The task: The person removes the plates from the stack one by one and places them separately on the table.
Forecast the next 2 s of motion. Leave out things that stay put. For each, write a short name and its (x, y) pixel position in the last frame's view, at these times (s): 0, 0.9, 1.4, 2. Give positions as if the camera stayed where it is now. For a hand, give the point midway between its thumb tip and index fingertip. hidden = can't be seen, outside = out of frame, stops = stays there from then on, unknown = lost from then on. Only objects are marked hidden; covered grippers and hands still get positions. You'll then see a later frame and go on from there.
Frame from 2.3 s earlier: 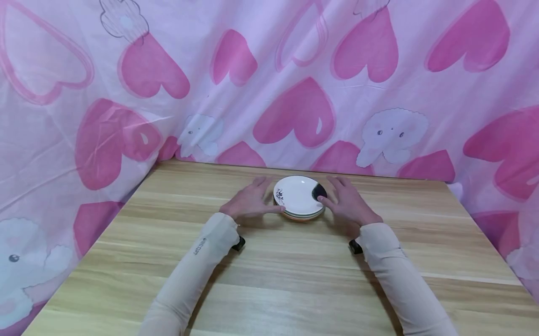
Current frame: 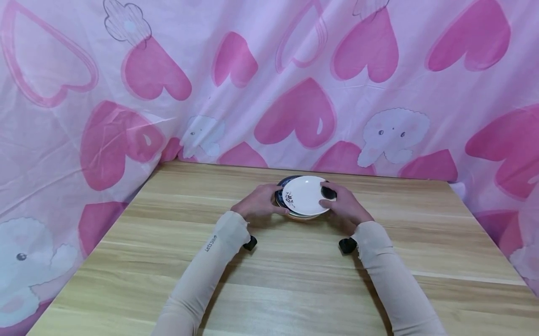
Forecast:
white plate with black patch: (308, 195) (317, 191) (325, 184) (337, 185)
right hand: (322, 193) (331, 188) (339, 181) (351, 180)

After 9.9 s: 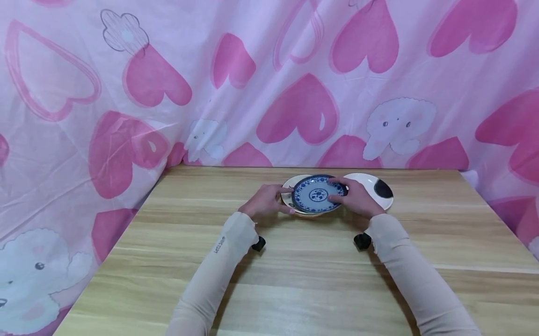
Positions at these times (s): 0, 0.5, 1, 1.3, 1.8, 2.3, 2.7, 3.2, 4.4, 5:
blue floral plate: (318, 194) (319, 193) (321, 192) (322, 191) (327, 190) (332, 192) (344, 196) (357, 205) (376, 228) (380, 235)
right hand: (330, 189) (331, 189) (335, 187) (335, 187) (340, 185) (346, 186) (356, 190) (369, 200) (387, 220) (389, 228)

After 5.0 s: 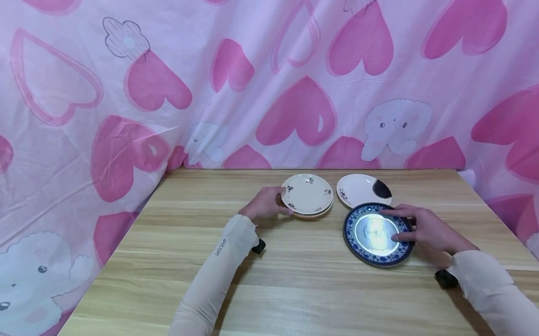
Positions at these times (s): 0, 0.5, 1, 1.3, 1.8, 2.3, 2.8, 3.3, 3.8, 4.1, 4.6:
right hand: (388, 227) (387, 232) (386, 237) (386, 239) (387, 238) (388, 237) (388, 227) (365, 204) (342, 190) (334, 191) (332, 192)

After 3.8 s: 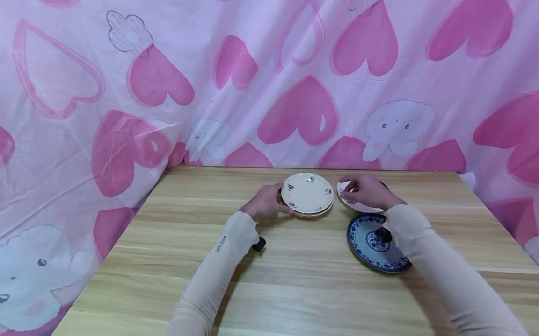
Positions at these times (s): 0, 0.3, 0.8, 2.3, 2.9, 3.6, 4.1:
cream plate with small motifs: (307, 193) (307, 193) (309, 194) (318, 195) (318, 194) (317, 199) (316, 202)
right hand: (343, 190) (335, 191) (333, 192) (330, 192) (329, 190) (328, 192) (326, 195)

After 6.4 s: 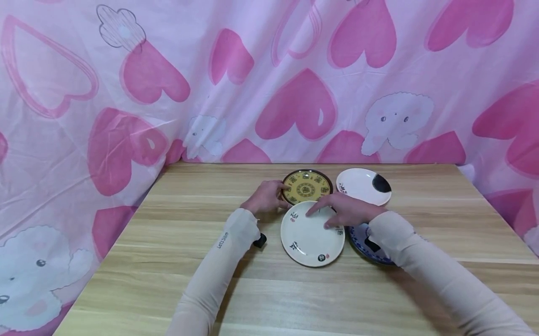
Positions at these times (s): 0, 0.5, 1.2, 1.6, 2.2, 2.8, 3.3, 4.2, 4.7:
yellow plate with brown rim: (307, 189) (307, 189) (307, 189) (307, 189) (307, 189) (307, 189) (305, 189) (297, 189) (293, 190)
right hand: (317, 223) (319, 231) (318, 235) (319, 235) (323, 201) (332, 188) (330, 189) (325, 188) (324, 194)

